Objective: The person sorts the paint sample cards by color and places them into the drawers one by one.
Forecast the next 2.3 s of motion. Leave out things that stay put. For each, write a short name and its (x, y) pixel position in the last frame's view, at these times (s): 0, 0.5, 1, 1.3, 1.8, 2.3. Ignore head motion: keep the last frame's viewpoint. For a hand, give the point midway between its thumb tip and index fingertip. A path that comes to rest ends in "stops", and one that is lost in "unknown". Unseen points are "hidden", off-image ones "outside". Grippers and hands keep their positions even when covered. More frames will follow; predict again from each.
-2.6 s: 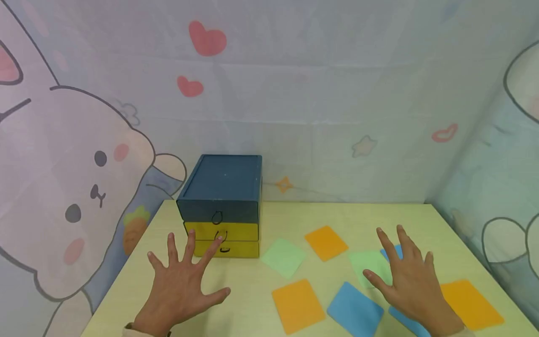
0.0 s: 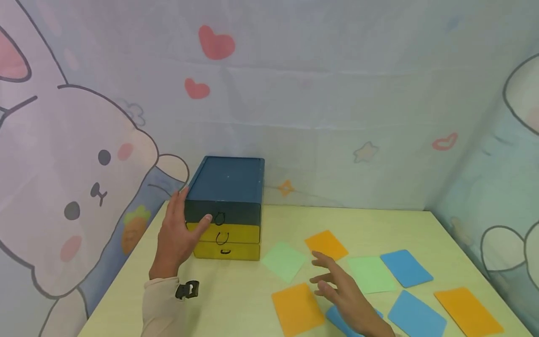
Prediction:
right hand: (309, 258) (281, 265) (254, 260) (240, 255) (227, 239) (221, 228)

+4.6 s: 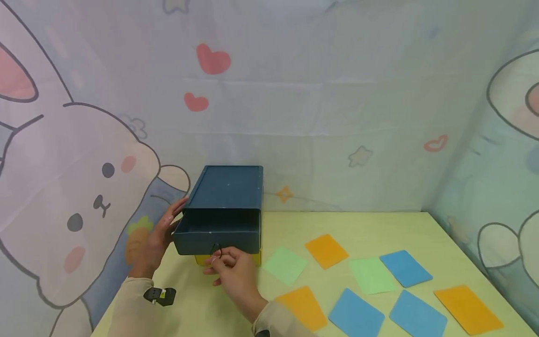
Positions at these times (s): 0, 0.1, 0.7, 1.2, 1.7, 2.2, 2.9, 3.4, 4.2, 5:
dark blue drawer with loop handle: hidden (216, 240) (213, 256) (211, 262) stops
orange paint sample card: (302, 309) (302, 309) (302, 309) (302, 309) (302, 309) (302, 309) (302, 309) (299, 311) (297, 305) (290, 261)

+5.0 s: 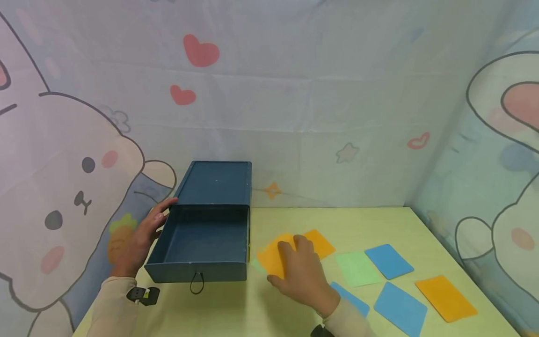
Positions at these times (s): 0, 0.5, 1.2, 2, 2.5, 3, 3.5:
orange paint sample card: (280, 257) (261, 226) (215, 224) (206, 244) (214, 246) (215, 247) (219, 246)
right hand: (273, 256) (257, 231) (217, 229) (209, 245) (212, 245) (213, 244) (220, 217)

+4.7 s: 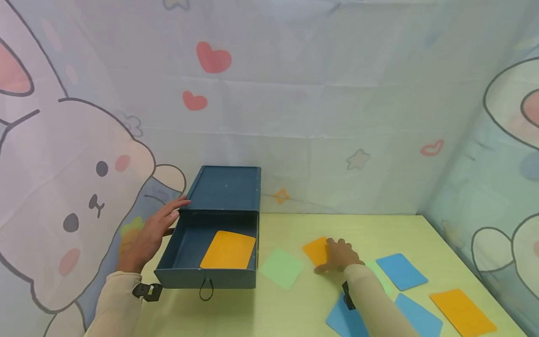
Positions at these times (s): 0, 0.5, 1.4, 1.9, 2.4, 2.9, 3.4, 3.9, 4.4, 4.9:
orange paint sample card: hidden (321, 252) (315, 238) (298, 211) (262, 197) (221, 224) (217, 241) (217, 249) stops

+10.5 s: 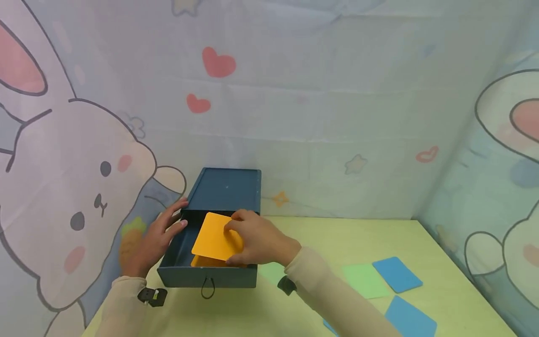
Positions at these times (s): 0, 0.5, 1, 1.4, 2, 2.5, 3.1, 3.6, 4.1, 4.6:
dark blue drawer with loop handle: (209, 268) (209, 268) (209, 268) (209, 268) (209, 268) (209, 268) (208, 264) (211, 253) (215, 239) (218, 230)
orange paint sample card: (219, 238) (219, 248) (217, 250) (217, 250) (223, 245) stops
right hand: (227, 241) (226, 249) (230, 250) (228, 249) (213, 259) (203, 292) (200, 282) (203, 269) (209, 254) (214, 243)

